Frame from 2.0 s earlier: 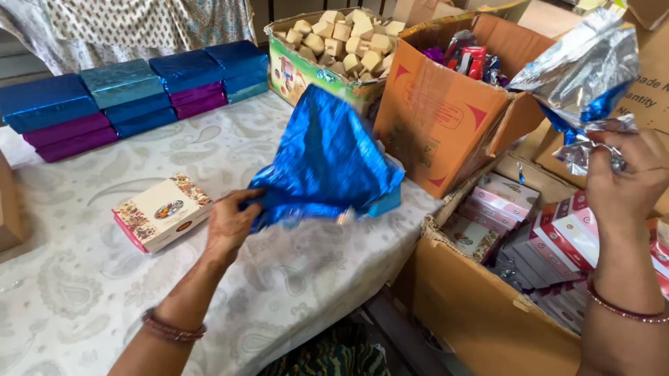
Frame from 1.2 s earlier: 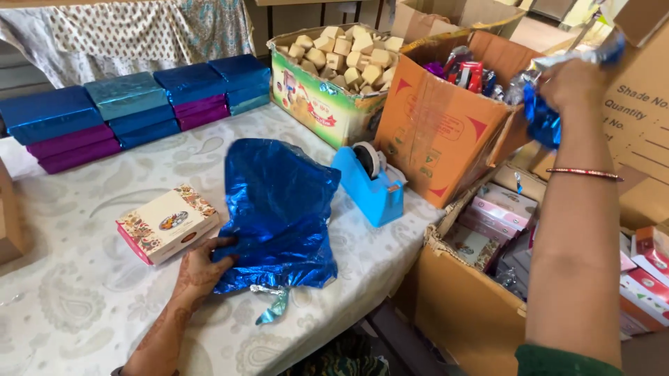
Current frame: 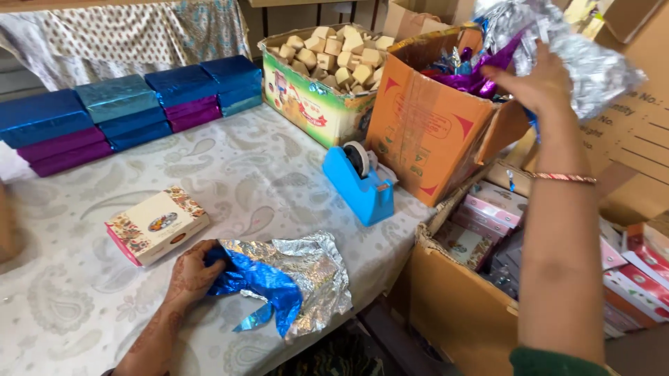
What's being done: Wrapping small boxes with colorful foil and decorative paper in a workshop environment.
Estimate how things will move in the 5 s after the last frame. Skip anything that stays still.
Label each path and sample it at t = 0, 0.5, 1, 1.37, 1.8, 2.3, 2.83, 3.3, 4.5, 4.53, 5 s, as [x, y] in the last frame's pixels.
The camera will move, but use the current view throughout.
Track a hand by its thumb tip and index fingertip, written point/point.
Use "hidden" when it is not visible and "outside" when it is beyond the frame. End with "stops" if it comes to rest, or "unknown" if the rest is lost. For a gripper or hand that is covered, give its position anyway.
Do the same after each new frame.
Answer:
large blue and silver foil sheet: [284, 280] [283, 284] [284, 288] [281, 284] [278, 282] [286, 286] [284, 293] [283, 296] [285, 285] [286, 286] [202, 231]
crumpled blue and silver foil piece: [570, 57] [574, 68] [615, 60] [571, 135] [571, 135] [564, 134] [549, 151] [575, 11] [526, 296] [526, 296] hidden
crumpled purple foil piece: [483, 71] [478, 54] [555, 92] [554, 237] [520, 278] [513, 285] [513, 285] [513, 285] hidden hidden hidden
small light blue foil scrap: [254, 317] [243, 326] [250, 327] [259, 323] [265, 318] [244, 329] hidden hidden hidden hidden hidden
left hand: [221, 262]/[222, 247] [221, 265]/[221, 247] [222, 268]/[222, 250] [221, 264]/[220, 249] [220, 264]/[217, 250] [221, 264]/[220, 251] [221, 262]/[222, 247] [223, 260]/[223, 246] [222, 257]/[221, 240] [224, 258]/[221, 241] [138, 246]/[133, 225]
right hand: [486, 76]/[543, 42] [539, 48]/[536, 28] [651, 129]/[631, 108] [583, 266]/[561, 247] [515, 277]/[500, 262] [571, 147]/[585, 134] [540, 104]/[567, 84] [551, 49]/[537, 42] [522, 229]/[523, 221] [520, 224]/[520, 217] [259, 196]/[257, 185]

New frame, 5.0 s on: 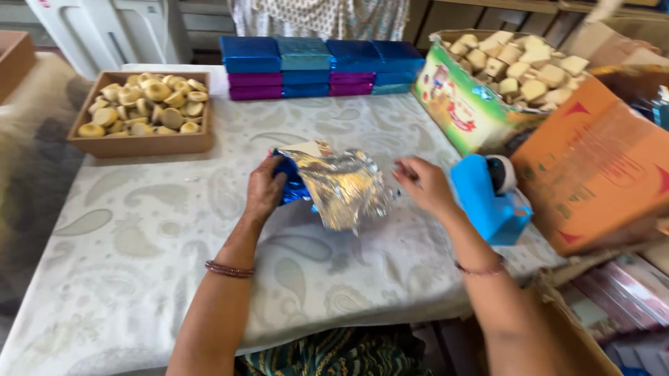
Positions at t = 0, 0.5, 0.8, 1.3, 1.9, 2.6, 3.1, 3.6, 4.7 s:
large blue and silver foil sheet: [334, 186] [313, 157] [302, 162] [309, 157] [332, 165] [319, 198] [302, 183] [308, 194] [309, 182]
small cream floral box: [303, 150] [324, 185] [315, 184] [358, 147] [368, 145] [368, 145] [372, 138] [302, 177] [307, 161]
small light blue foil scrap: hidden hidden hidden [301, 196] [341, 211] [303, 122] [286, 114] stops
left hand: [287, 177]/[289, 159] [282, 170]/[278, 153] [275, 174]/[274, 162] [276, 170]/[267, 148] [233, 164]/[268, 165] [282, 171]/[260, 133] [262, 179]/[264, 151] [266, 181]/[266, 151] [320, 156]/[307, 135]
right hand: [395, 175]/[396, 165] [360, 150]/[350, 154] [338, 175]/[341, 150] [357, 173]/[366, 146] [363, 157]/[359, 147] [341, 160]/[356, 165] [376, 163]/[390, 138] [321, 200]/[317, 169] [296, 107]/[297, 110]

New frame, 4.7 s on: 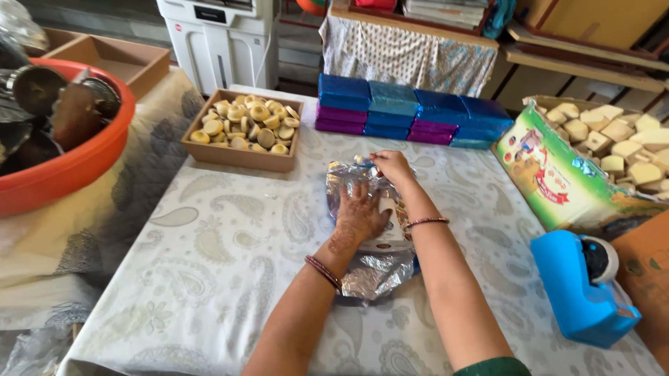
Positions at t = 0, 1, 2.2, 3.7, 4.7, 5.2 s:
large blue and silver foil sheet: [371, 235] [374, 234] [369, 243] [372, 249] [376, 254] [378, 256]
small cream floral box: [383, 219] [380, 227] [370, 232] [378, 235] [381, 252] [382, 256]
small light blue foil scrap: [364, 162] [449, 149] hidden hidden hidden hidden
left hand: [389, 212]/[378, 187] [382, 211]/[369, 190] [91, 246]/[68, 248] [374, 238]/[357, 209] [369, 240]/[373, 216] [361, 240]/[366, 232]
right hand: [368, 156]/[368, 158] [472, 138]/[469, 129] [411, 241]/[412, 235] [393, 259]/[410, 206] [401, 250]/[401, 239] [404, 255]/[407, 233]

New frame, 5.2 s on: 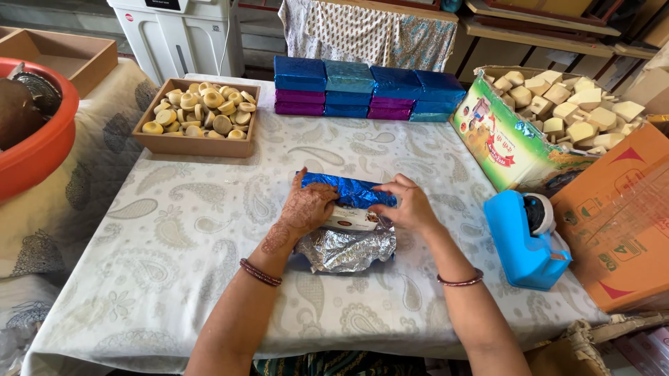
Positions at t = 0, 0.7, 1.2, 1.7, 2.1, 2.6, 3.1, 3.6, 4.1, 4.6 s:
large blue and silver foil sheet: [347, 217] [341, 218] [338, 215] [339, 201] [343, 204] [349, 207] [347, 205] [345, 207] [342, 209] [337, 203]
small cream floral box: [350, 216] [346, 213] [352, 214] [347, 212] [343, 207] [349, 209] [347, 206] [345, 208] [342, 210] [337, 204]
left hand: [330, 204]/[335, 196] [339, 221]/[343, 202] [349, 219]/[342, 200] [339, 224]/[349, 211] [332, 214]/[347, 206] [337, 207]/[347, 198] [340, 194]/[338, 190] [339, 197]/[339, 189] [338, 195]/[337, 188] [310, 188]/[309, 180]
right hand: [369, 213]/[372, 193] [361, 223]/[364, 212] [366, 260]/[360, 250] [364, 222]/[365, 199] [374, 212]/[374, 206] [368, 200]/[372, 195] [352, 200]/[358, 187] [347, 191]/[346, 185] stops

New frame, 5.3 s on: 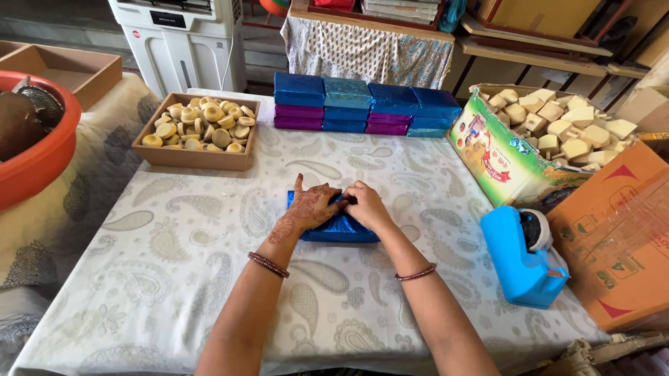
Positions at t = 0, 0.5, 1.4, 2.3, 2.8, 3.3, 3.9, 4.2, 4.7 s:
large blue and silver foil sheet: [337, 221] [338, 220] [341, 215] [342, 212] [344, 214] [343, 214] [347, 214] stops
small cream floral box: [337, 222] [338, 220] [341, 216] [341, 213] [343, 215] [343, 215] [347, 215] stops
left hand: [342, 200]/[340, 194] [342, 208]/[339, 193] [340, 192]/[335, 175] [340, 212]/[328, 194] [340, 212]/[326, 194] [338, 209]/[325, 193] [332, 204]/[326, 191] [336, 205]/[333, 190] [335, 207]/[335, 191]
right hand: [344, 207]/[344, 201] [347, 187]/[347, 183] [475, 221]/[495, 197] [553, 253]/[549, 256] [558, 266]/[570, 256] [553, 278]/[567, 274] [382, 209]/[387, 201] [354, 195]/[354, 185] [352, 196]/[355, 186]

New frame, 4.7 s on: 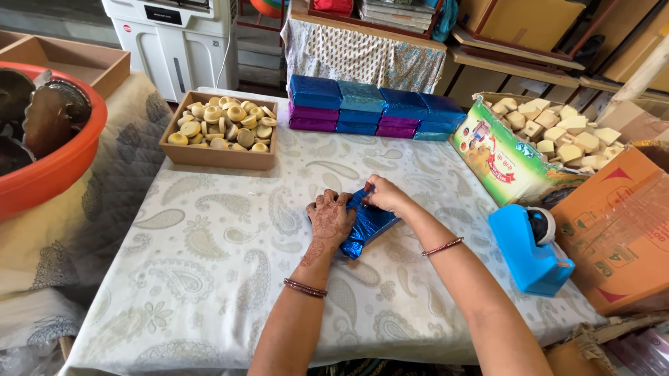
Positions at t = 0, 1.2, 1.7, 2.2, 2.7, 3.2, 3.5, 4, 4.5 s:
large blue and silver foil sheet: [364, 221] [364, 218] [362, 219] [372, 212] [379, 218] [379, 219] [380, 216] [384, 215] [373, 204]
small cream floral box: [364, 221] [364, 218] [362, 219] [372, 212] [379, 218] [379, 219] [380, 216] [384, 215] [373, 204]
left hand: [352, 211]/[351, 196] [353, 209]/[343, 192] [350, 209]/[337, 196] [369, 211]/[341, 175] [383, 222]/[364, 196] [375, 218]/[362, 188] [377, 217]/[362, 195] [383, 221]/[372, 196] [371, 204]/[352, 180]
right hand: [364, 201]/[366, 191] [389, 191]/[409, 186] [381, 197]/[395, 182] [389, 205]/[416, 175] [382, 208]/[409, 200] [378, 214]/[395, 201] [381, 207]/[388, 206] [404, 204]/[432, 178] [389, 194]/[406, 176]

